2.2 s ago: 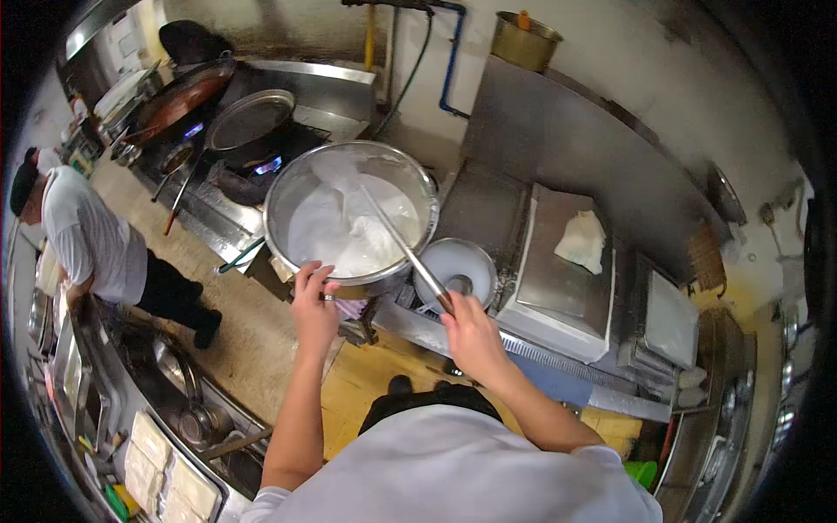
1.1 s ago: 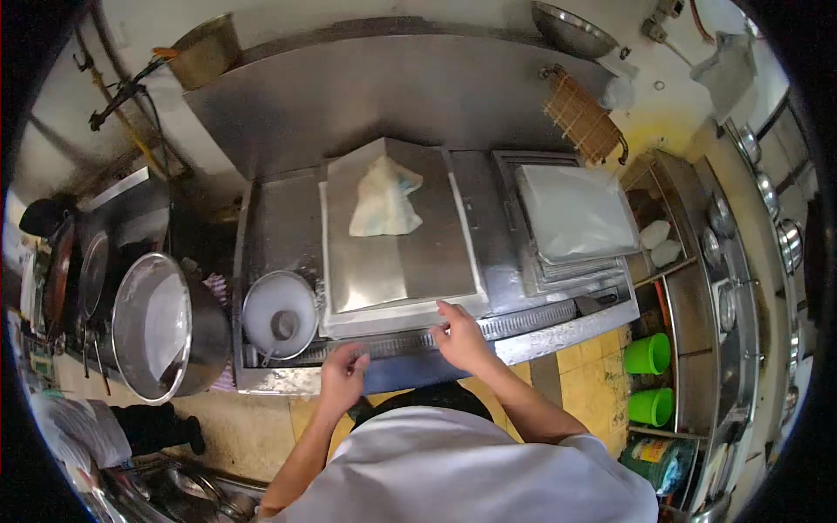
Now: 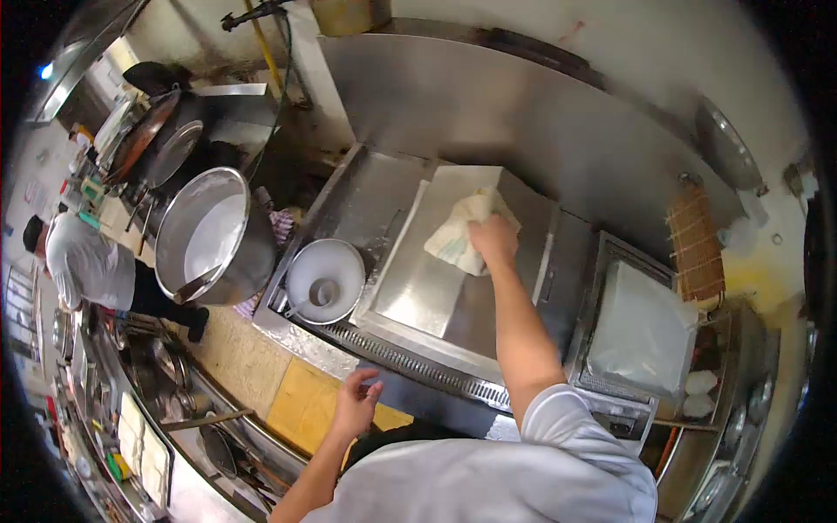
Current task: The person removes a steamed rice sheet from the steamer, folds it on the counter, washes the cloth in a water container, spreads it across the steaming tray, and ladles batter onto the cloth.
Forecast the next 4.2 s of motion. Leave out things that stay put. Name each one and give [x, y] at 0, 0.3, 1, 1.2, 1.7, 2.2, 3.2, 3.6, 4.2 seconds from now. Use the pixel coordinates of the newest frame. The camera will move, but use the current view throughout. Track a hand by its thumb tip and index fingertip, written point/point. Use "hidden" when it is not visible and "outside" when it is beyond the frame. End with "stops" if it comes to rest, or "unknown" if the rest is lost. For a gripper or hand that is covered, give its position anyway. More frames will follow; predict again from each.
peaked steel steamer lid: [464, 259] [459, 264] [270, 281] [184, 347] [164, 467] [200, 513] stops
cream towel with blue patch: [468, 230] [467, 230] [262, 342] [183, 408] [164, 493] outside outside stops
left hand: [380, 386]/[376, 374] [348, 402]/[344, 390] [272, 444]/[267, 431] [239, 479]/[237, 467] outside outside outside outside [274, 522]/[275, 515]
right hand: [470, 224]/[487, 227] [478, 224]/[493, 222] [273, 367]/[292, 357] [211, 433]/[206, 430] [182, 496]/[171, 494] outside/[183, 521] [181, 512]/[177, 508] [230, 508]/[226, 500] [295, 522]/[290, 509]

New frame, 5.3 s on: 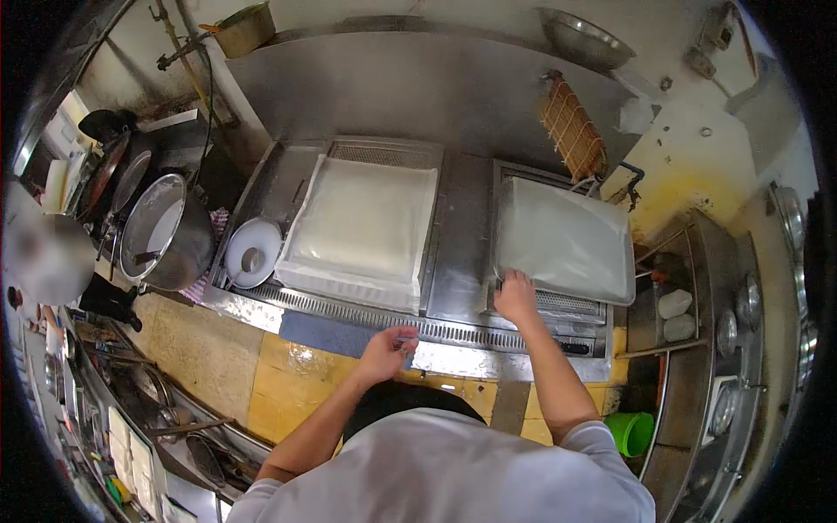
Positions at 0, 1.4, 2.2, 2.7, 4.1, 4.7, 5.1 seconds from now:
white steaming cloth: [362, 229] [370, 227] [275, 279] outside outside outside outside
steamed rice sheet: [364, 222] [373, 237] [306, 284] [193, 512] outside outside outside
left hand: [414, 343]/[414, 333] [319, 154]/[318, 153] [144, 310]/[144, 312] unknown
right hand: [498, 291]/[509, 272] [440, 173]/[443, 173] [352, 212]/[354, 207] [95, 463]/[93, 466] outside outside outside

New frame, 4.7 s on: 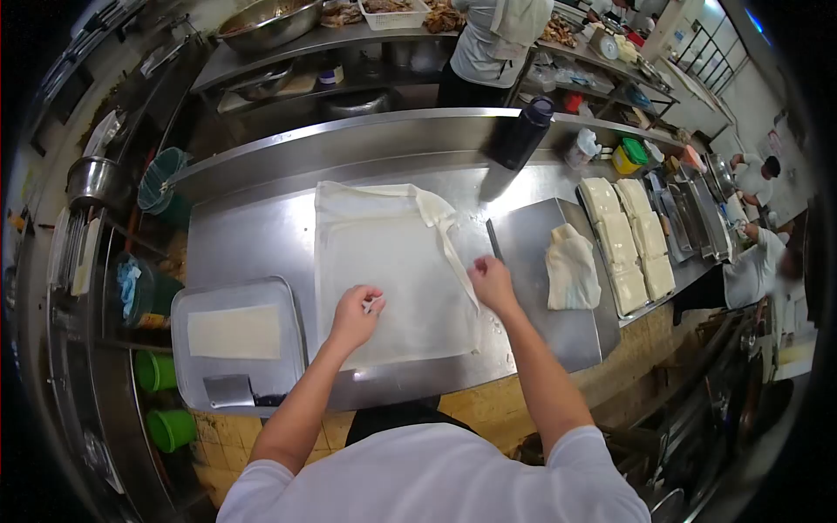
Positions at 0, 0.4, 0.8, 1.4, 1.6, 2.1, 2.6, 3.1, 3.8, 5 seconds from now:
white steaming cloth: [395, 275] [391, 271] [390, 258] [393, 265] [391, 264] [388, 260] [395, 290] [392, 288] [389, 289] [416, 340]
left hand: [381, 301]/[376, 294] [372, 250]/[369, 245] [373, 246]/[371, 234] [367, 239]/[360, 216] [322, 219]/[310, 202] [314, 215]/[311, 215] [312, 275]/[323, 263] [323, 286]/[331, 269] [328, 270]/[332, 264] [469, 455]/[483, 446]
right hand: [472, 269]/[478, 263] [453, 207]/[454, 203] [467, 188]/[471, 178] [417, 228]/[433, 213] [455, 205]/[469, 189] [467, 205]/[464, 201] [447, 259]/[439, 235] [358, 235]/[368, 197] [364, 295]/[369, 253] [491, 464]/[500, 449]

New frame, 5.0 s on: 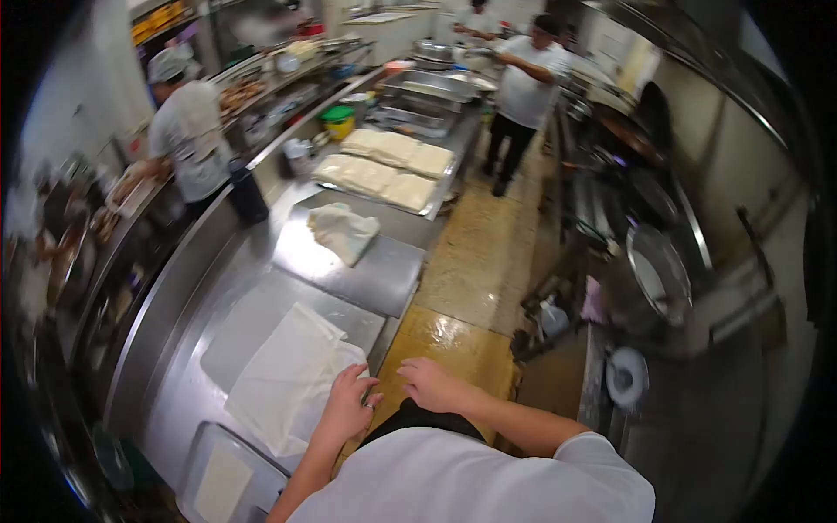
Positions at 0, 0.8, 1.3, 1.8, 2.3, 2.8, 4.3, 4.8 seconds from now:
white steaming cloth: hidden outside outside outside outside outside hidden [743, 462]
left hand: [378, 398]/[377, 383] outside outside outside outside outside unknown
right hand: [406, 388]/[401, 373] outside unknown

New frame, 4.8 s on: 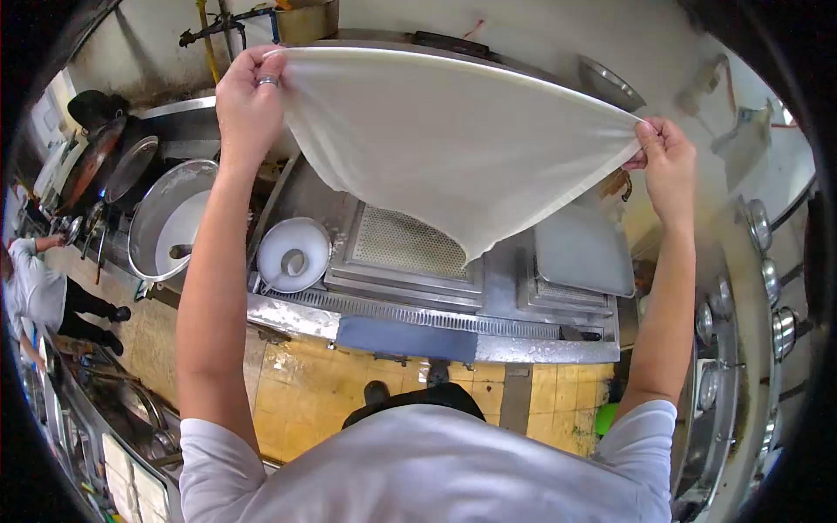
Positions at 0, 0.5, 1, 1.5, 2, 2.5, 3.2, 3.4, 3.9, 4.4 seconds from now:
white steaming cloth: [451, 141] [406, 170] [403, 282] [406, 253] [414, 233] [408, 226] [401, 223] [403, 217] [410, 223] [409, 238]
left hand: [279, 51]/[282, 54] [225, 90]/[231, 87] [321, 228]/[324, 223] [348, 196]/[346, 195] [360, 158]/[357, 157] [360, 152]/[356, 146] [357, 167]/[364, 158] [358, 167]/[364, 155] [349, 261]/[352, 250] [372, 260]/[368, 249]
right hand: [641, 121]/[634, 123] [631, 146]/[624, 150] [495, 256]/[496, 258] [483, 219]/[488, 223] [485, 192]/[490, 190] [453, 188]/[459, 187] [358, 181]/[359, 182] [337, 263]/[341, 265] [452, 279]/[450, 279] [474, 183]/[486, 177]

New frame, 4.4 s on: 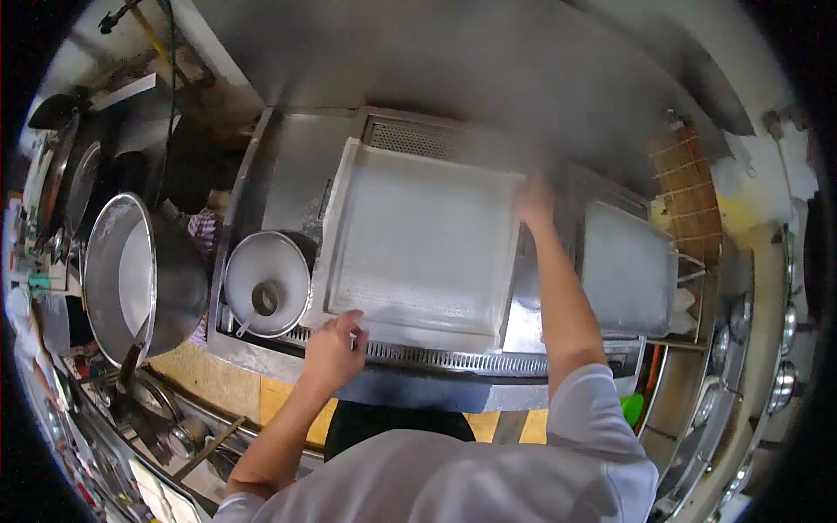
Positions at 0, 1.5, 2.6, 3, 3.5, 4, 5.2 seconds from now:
long-handled metal ladle: [135, 350] [135, 350] [131, 361] [116, 353] [148, 277] [148, 314] [151, 309]
white steaming cloth: [418, 246] [381, 262] stops
left hand: [363, 335]/[356, 317] [334, 404]/[327, 387] [141, 448]/[132, 437] [134, 463]/[125, 454] [131, 435]/[121, 425] [120, 374]/[120, 365] [125, 371]/[119, 363]
right hand: [515, 183]/[532, 171] [467, 325]/[474, 315] [121, 413]/[109, 411] [90, 394]/[83, 395] [118, 323]/[120, 313] [107, 358]/[109, 347] [130, 346]/[146, 360]

